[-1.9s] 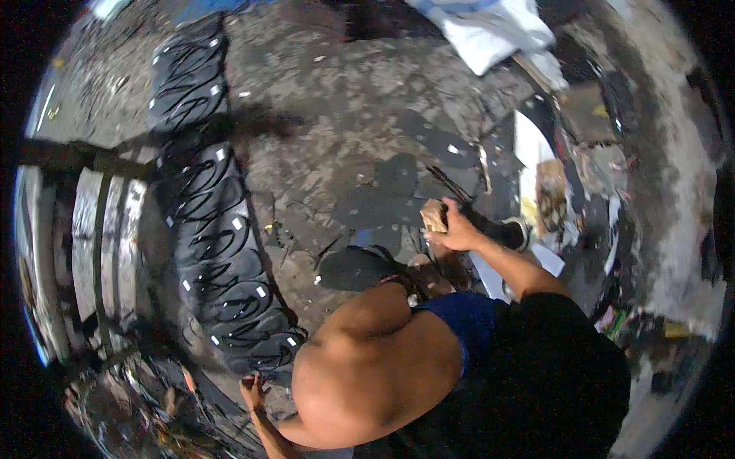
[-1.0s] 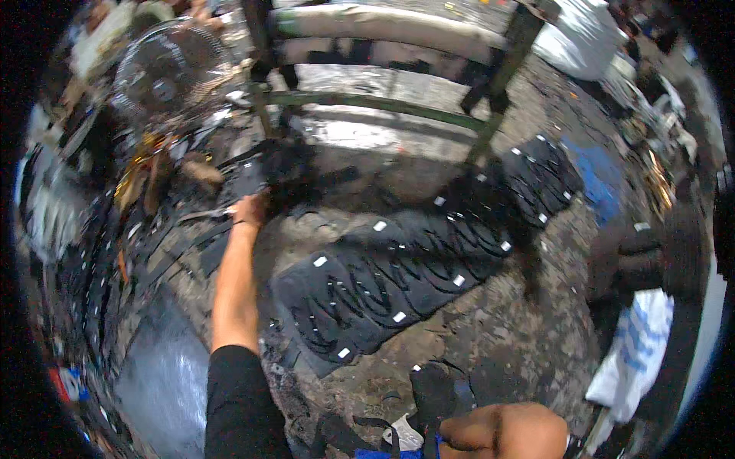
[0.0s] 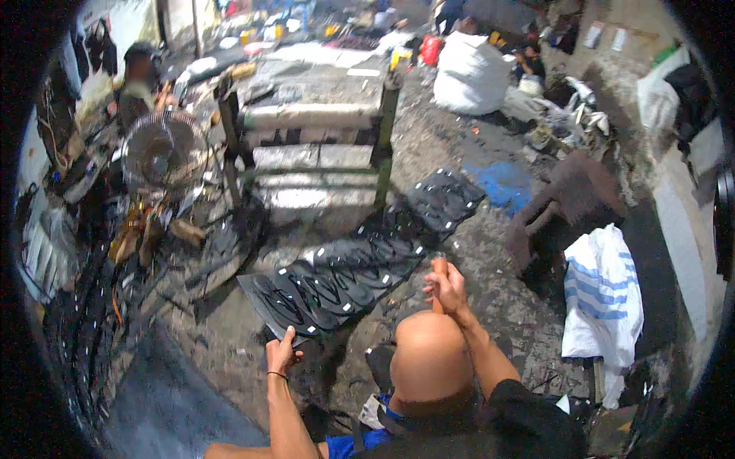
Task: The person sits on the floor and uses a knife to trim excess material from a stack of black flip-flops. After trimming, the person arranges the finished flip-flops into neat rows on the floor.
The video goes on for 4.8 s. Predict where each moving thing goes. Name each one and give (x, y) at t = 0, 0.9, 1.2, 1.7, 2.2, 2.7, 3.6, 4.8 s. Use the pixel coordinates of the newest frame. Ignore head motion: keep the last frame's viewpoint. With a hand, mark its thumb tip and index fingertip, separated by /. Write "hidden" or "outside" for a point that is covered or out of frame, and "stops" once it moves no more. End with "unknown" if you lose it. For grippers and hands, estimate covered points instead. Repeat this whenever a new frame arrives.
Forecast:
long knife with orange handle: (439, 281) (357, 373) (345, 375) (331, 382) (286, 359) (335, 369) (348, 364) hidden
rubber sheet of black flip-flops: (362, 264) (356, 283) (352, 284) (349, 284) (342, 286) (350, 276) stops
dark rubber offcut strip: hidden hidden hidden (303, 382) (287, 373) (209, 409) stops
black flip-flop: hidden hidden hidden hidden hidden hidden (274, 365) (294, 373)
left hand: (299, 326)/(301, 337) (307, 368)/(325, 378) (309, 370)/(323, 383) (308, 377)/(320, 393) (291, 387)/(308, 402) (297, 353)/(310, 347) (301, 352)/(300, 352) (300, 370)/(305, 365)
right hand: (437, 269)/(436, 266) (383, 410)/(385, 394) (377, 410)/(377, 398) (340, 402)/(347, 393) (291, 367)/(287, 358) (344, 396)/(344, 378) (365, 386)/(367, 376) (310, 359)/(305, 347)

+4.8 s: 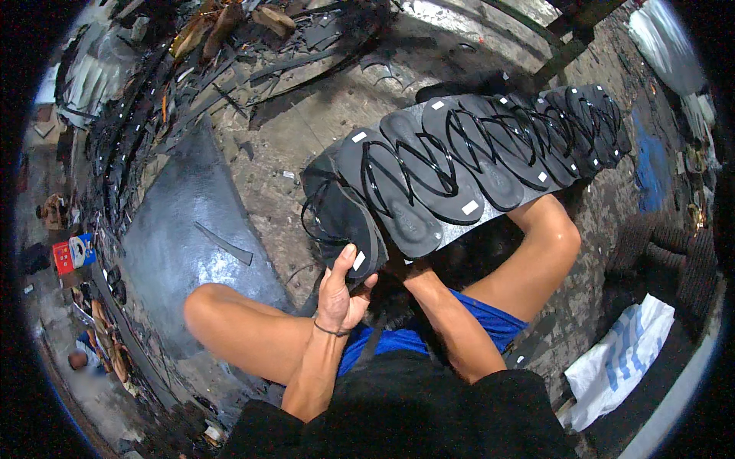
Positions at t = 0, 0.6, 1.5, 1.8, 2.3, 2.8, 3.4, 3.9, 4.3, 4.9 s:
long knife with orange handle: hidden (408, 231) (402, 251) (398, 260) hidden hidden (362, 199) (358, 237) (359, 242) (499, 233)
rubber sheet of black flip-flops: (471, 155) (484, 156) (483, 153) (475, 159) (472, 163) (473, 160) (491, 144) stops
black flip-flop: (342, 218) (267, 127) stops
black flip-flop: hidden hidden (339, 200) (344, 212) (360, 216) (356, 213) (316, 100) stops
left hand: (346, 248)/(356, 241) (347, 198)/(366, 202) (369, 217)/(373, 224) (369, 221)/(379, 229) (372, 229)/(390, 235) (366, 226)/(383, 231) (257, 163)/(256, 171) (247, 240)/(244, 247) (246, 196)/(247, 200) (420, 188)/(428, 186)
right hand: (366, 228)/(369, 210) (400, 301)/(411, 280) (412, 284)/(419, 273) (397, 274)/(407, 278) (386, 263)/(385, 248) (376, 215)/(382, 197) (350, 238)/(355, 240) (367, 293)/(376, 283) (368, 292)/(376, 278) (462, 300)/(469, 279)

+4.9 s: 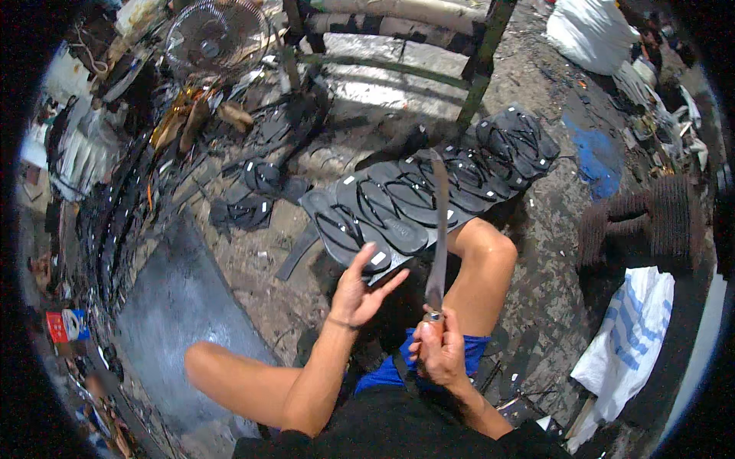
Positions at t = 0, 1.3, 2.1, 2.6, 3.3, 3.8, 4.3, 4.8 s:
long knife with orange handle: (439, 264) (365, 295) (295, 208) (392, 273) (377, 297) (365, 290) hidden hidden
rubber sheet of black flip-flops: (425, 195) (402, 207) (398, 208) (406, 201) (408, 202) (403, 205) stops
black flip-flop: hidden (315, 271) (316, 284) (243, 194) stops
black flip-flop: hidden hidden hidden hidden (320, 236) (325, 241) (325, 253) (316, 250)
left hand: (362, 244)/(371, 242) (327, 276)/(334, 274) (312, 288)/(324, 285) (362, 248)/(365, 244) (325, 250)/(338, 261) (333, 263)/(340, 269) (336, 272)/(348, 276) (327, 273)/(342, 272)
right hand: (420, 327)/(425, 309) (371, 310)/(383, 308) (318, 273)/(315, 259) (384, 336)/(392, 319) (391, 342)/(397, 326) (376, 316)/(386, 312) (364, 320)/(362, 308) (348, 262)/(350, 249)

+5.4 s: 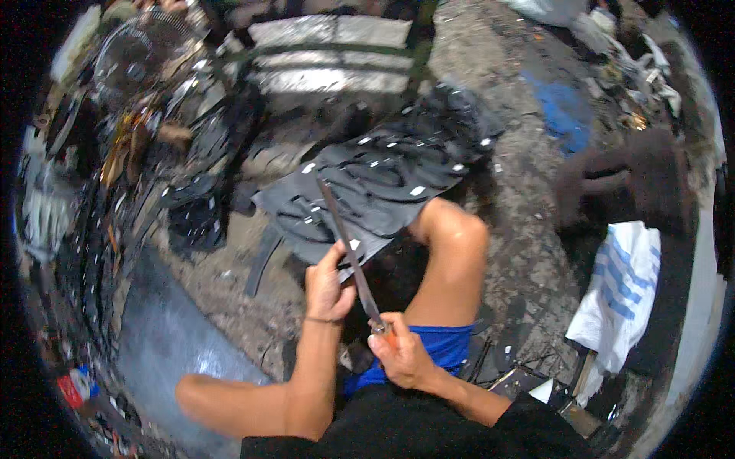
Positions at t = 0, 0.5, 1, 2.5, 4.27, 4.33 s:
long knife with orange handle: (362, 285) (343, 297) (339, 290) (306, 266) hidden hidden
rubber sheet of black flip-flops: (373, 184) (347, 199) (351, 198) (362, 194) (360, 203) (361, 203)
black flip-flop: hidden (261, 248) (267, 256) (178, 216) (201, 197) (201, 197)
left hand: (343, 241)/(350, 245) (277, 264)/(283, 265) (288, 281)/(291, 276) (254, 253)/(270, 246) (295, 276)/(309, 270) (295, 275)/(309, 269)
right hand: (369, 339)/(375, 321) (366, 342)/(369, 324) (349, 319)/(358, 307) (318, 318)/(325, 302) (322, 276)/(316, 261) (319, 270)/(314, 256)

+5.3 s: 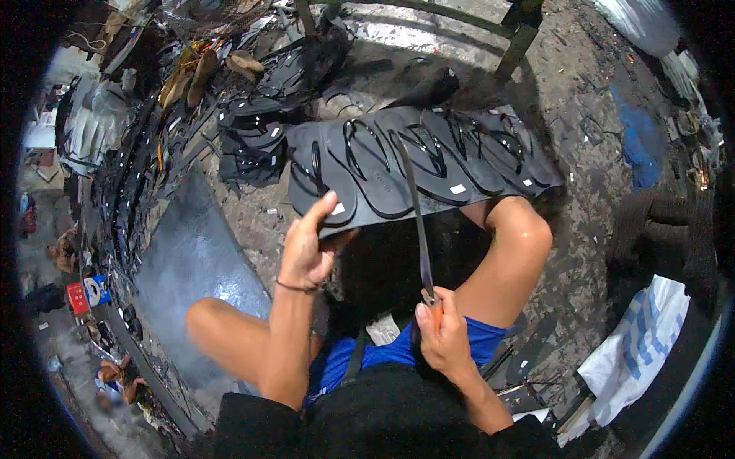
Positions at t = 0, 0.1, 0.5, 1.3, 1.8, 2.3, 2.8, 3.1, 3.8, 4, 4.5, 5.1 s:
long knife with orange handle: (423, 250) (414, 249) (385, 242) (371, 234) (300, 132) (316, 181) (405, 253) (392, 233) (358, 163) (351, 148) (440, 218) (415, 233)
rubber sheet of black flip-flops: (413, 161) (410, 162) (411, 161) (421, 160) (428, 162) (434, 161) (422, 158) (427, 160) (443, 158) (446, 154) (448, 151) (433, 158)
black flip-flop: (318, 174) (315, 174) (319, 187) (330, 205) (330, 207) (231, 142) (251, 161) stops
black flip-flop: hidden hidden hidden hidden hidden hidden (333, 169) (336, 182) (354, 199) (349, 209) (259, 120) (259, 120)
left hand: (333, 195)/(343, 198) (327, 194)/(336, 196) (329, 203)/(334, 202) (334, 224)/(341, 220) (331, 225)/(342, 220) (257, 190)/(281, 185) (345, 169)/(360, 182) (349, 186)/(361, 194) (359, 199)/(374, 204) (348, 216)/(366, 221) (425, 186)/(435, 188) (368, 179)/(372, 182)
right hand: (419, 312)/(432, 295) (411, 309)/(423, 292) (391, 285)/(402, 276) (371, 231)/(366, 210) (353, 217)/(359, 189) (319, 223)/(334, 218) (410, 305)/(419, 288) (396, 266)/(406, 259) (379, 217)/(379, 194) (362, 179)/(369, 163) (416, 280)/(425, 265) (411, 276)/(422, 268)

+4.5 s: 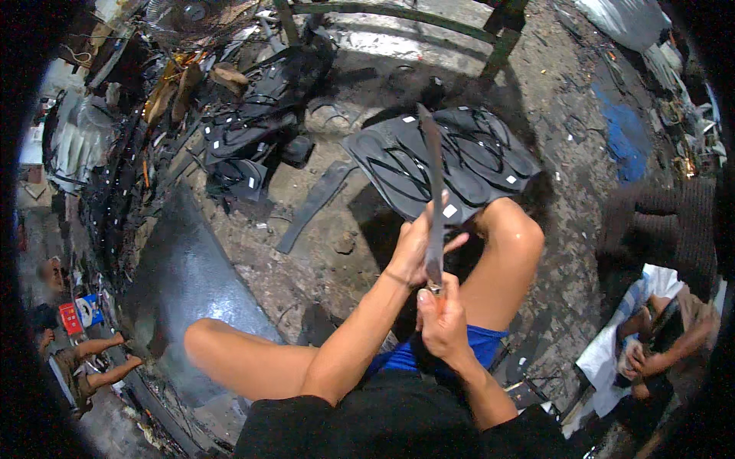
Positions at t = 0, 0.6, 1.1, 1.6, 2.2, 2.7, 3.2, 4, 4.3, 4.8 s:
long knife with orange handle: (436, 229) (411, 245) (375, 178) (323, 133) (420, 254) (397, 213) (414, 207) (450, 194) (458, 249) (426, 231)
rubber sheet of black flip-flops: (442, 163) (428, 170) (448, 172) (451, 168) (429, 171) (431, 173) (441, 177) (447, 173) (423, 176) (421, 173)
black flip-flop: hidden (360, 182) (368, 195) (269, 149) (276, 150) stops
black flip-flop: hidden hidden hidden hidden (369, 165) (367, 180) (374, 185) (274, 141) stops
left hand: (420, 198)/(429, 199) (364, 193)/(366, 195) (365, 214)/(371, 213) (276, 186)/(297, 180) (381, 175)/(389, 184) (387, 194)/(399, 207) (390, 194)/(402, 207) (426, 193)/(432, 201) (400, 195)/(401, 199) (398, 200)/(397, 199)
right hand: (415, 292)/(422, 277) (409, 288)/(419, 280) (386, 224)/(393, 213) (325, 178)/(337, 182) (418, 302)/(428, 290) (395, 253)/(405, 239) (398, 214)/(399, 200) (425, 250)/(431, 237) (448, 299)/(454, 287) (418, 271)/(429, 268)

